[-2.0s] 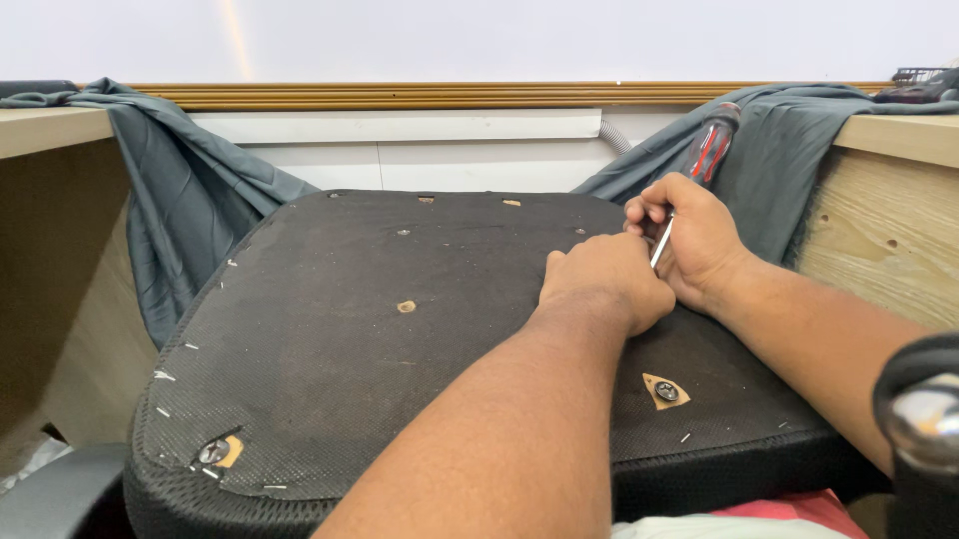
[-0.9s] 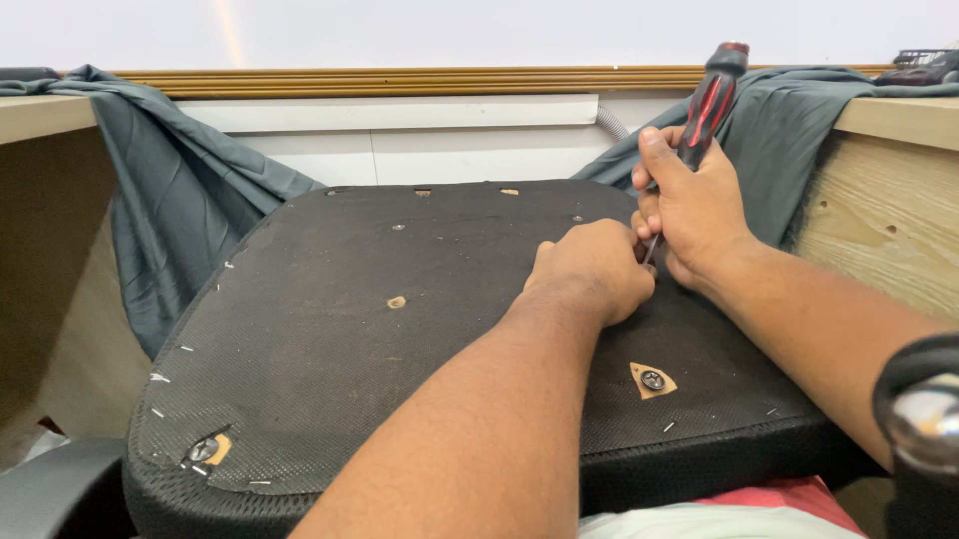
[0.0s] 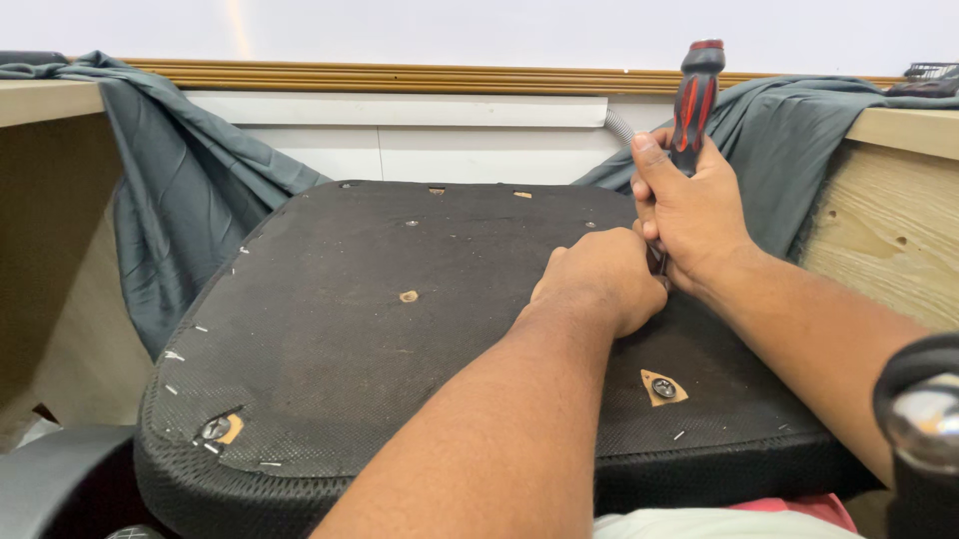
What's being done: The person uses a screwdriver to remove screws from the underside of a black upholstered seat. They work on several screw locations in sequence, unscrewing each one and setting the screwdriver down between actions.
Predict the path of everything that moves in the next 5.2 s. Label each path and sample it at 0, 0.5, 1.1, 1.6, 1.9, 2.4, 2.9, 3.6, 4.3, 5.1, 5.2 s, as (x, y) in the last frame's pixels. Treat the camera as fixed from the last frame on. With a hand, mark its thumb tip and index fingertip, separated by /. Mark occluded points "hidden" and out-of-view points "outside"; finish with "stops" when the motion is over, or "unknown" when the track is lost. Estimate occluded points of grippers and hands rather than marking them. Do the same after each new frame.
red and black screwdriver: (683, 159) (691, 162) (689, 157) (681, 156) (671, 156) (689, 146) (673, 155) (662, 162) stops
left hand: (654, 288)/(641, 268) (657, 285)/(648, 277) (662, 269)/(663, 260) (663, 263)/(656, 255) (665, 277)/(662, 254) (662, 275)/(655, 267) (654, 286)/(653, 267) (660, 283)/(658, 263) (658, 281)/(646, 259) (654, 278)/(643, 252) (652, 280)/(637, 256)
right hand: (638, 139)/(649, 152) (649, 139)/(653, 154) (652, 156)/(640, 175) (650, 153)/(634, 184) (650, 155)/(637, 184) (644, 165)/(622, 197) (640, 149)/(629, 183) (621, 170)/(611, 194) (619, 184)/(599, 210) stops

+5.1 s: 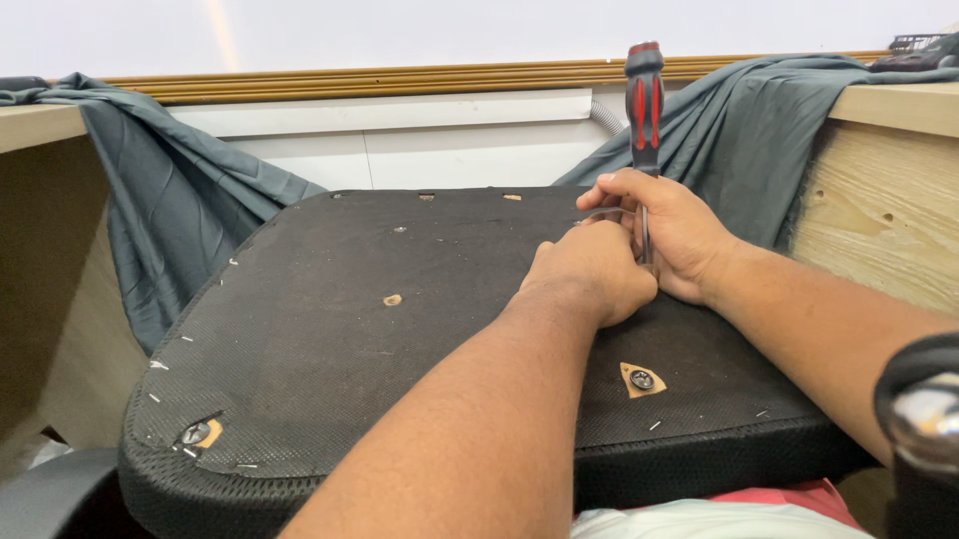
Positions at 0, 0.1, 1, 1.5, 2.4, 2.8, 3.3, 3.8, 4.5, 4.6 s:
red and black screwdriver: (644, 160) (649, 159) (630, 161) (637, 159) (656, 152) (665, 154) (654, 156) (649, 157) (662, 157) (661, 158)
left hand: (643, 273)/(633, 247) (642, 276)/(628, 252) (657, 263)/(629, 240) (656, 269)/(632, 247) (653, 281)/(631, 270) (654, 278)/(642, 264) (643, 281)/(644, 263) (632, 291)/(641, 270) (636, 288)/(642, 280) (648, 284)/(641, 278)
right hand: (605, 177)/(588, 204) (606, 177)/(588, 203) (598, 188)/(589, 201) (611, 175)/(602, 198) (628, 156)/(625, 180) (626, 157)/(627, 180) (624, 161)/(625, 187) (626, 157)/(623, 184) (644, 161)/(634, 179) (647, 162)/(627, 177)

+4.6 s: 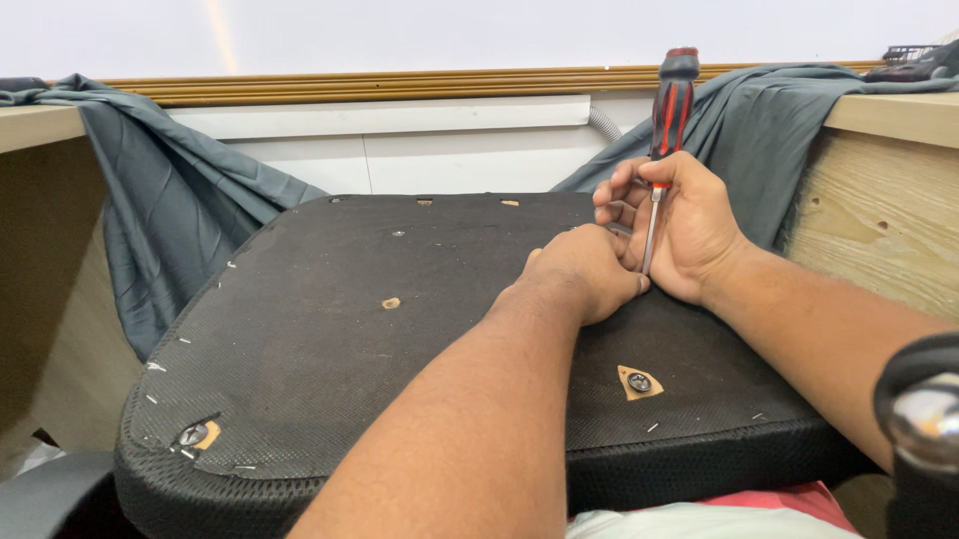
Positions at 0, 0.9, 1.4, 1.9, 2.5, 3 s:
red and black screwdriver: (662, 162) (638, 162) (656, 159) (698, 156) (714, 154) (690, 174)
black screw: hidden hidden (644, 285) hidden hidden (613, 302)
left hand: (649, 287)/(642, 281) (653, 273)/(639, 260) (649, 273)/(633, 273) (648, 293)/(640, 277) (640, 247)/(615, 241) (604, 270)/(593, 262)
right hand: (648, 165)/(628, 180) (633, 153)/(619, 181) (633, 156)/(630, 183) (685, 133)/(674, 170) (703, 129)/(688, 161) (670, 153)/(666, 184)

